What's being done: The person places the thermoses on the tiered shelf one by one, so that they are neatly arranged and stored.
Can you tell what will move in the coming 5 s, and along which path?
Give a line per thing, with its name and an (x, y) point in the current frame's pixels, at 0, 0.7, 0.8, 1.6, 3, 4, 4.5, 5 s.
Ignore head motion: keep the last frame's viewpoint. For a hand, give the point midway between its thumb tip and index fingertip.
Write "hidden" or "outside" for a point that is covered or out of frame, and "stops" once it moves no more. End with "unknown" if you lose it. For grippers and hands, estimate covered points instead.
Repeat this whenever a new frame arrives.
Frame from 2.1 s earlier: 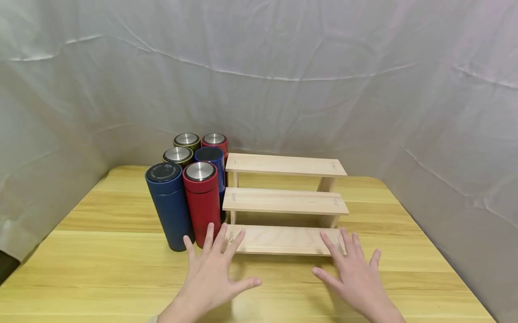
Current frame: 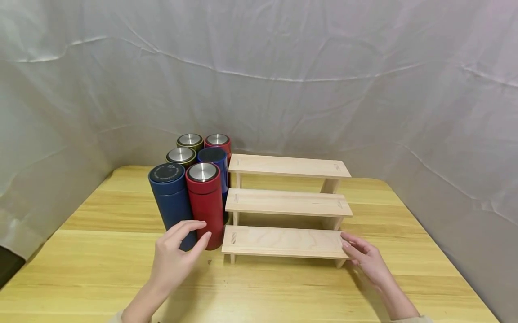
left hand: (210, 230) (195, 218) (190, 215) (153, 201) (171, 197) (176, 200) (175, 199) (171, 201)

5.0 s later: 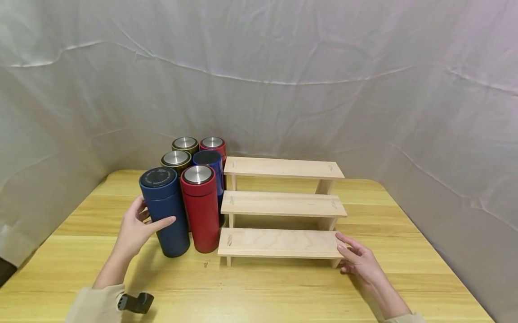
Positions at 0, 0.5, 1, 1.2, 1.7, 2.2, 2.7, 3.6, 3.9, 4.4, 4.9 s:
matte dark blue thermos: (166, 212) (161, 214) (156, 215) (156, 214) (157, 216) (165, 216) (168, 215) (175, 214) (178, 215) (181, 214) (185, 213)
left hand: (166, 204) (160, 208) (154, 209) (154, 209) (159, 209) (167, 209) (169, 211) (179, 210) (182, 210) (185, 211) (189, 209)

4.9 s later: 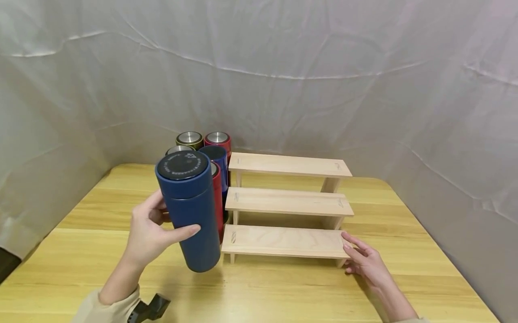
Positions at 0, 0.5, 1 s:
matte dark blue thermos: (190, 211) (202, 207) (213, 203)
left hand: (194, 207) (206, 204) (216, 200)

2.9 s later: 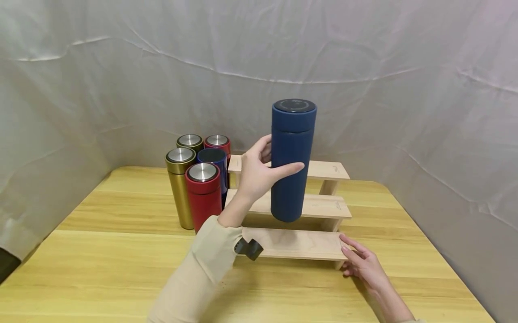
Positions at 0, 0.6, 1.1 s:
matte dark blue thermos: (291, 159) (312, 146) (327, 123)
left hand: (293, 150) (315, 135) (329, 115)

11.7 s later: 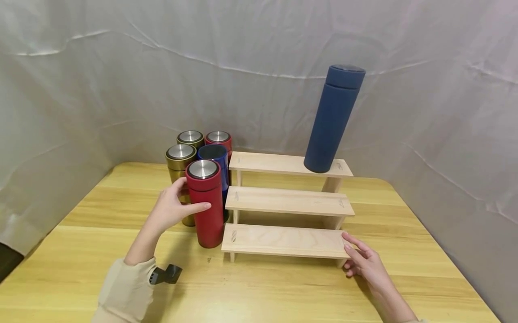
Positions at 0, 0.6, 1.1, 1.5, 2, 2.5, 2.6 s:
red thermos with steel lid: (206, 204) (207, 203) (206, 203) (206, 204) (207, 204) (202, 195) (203, 194)

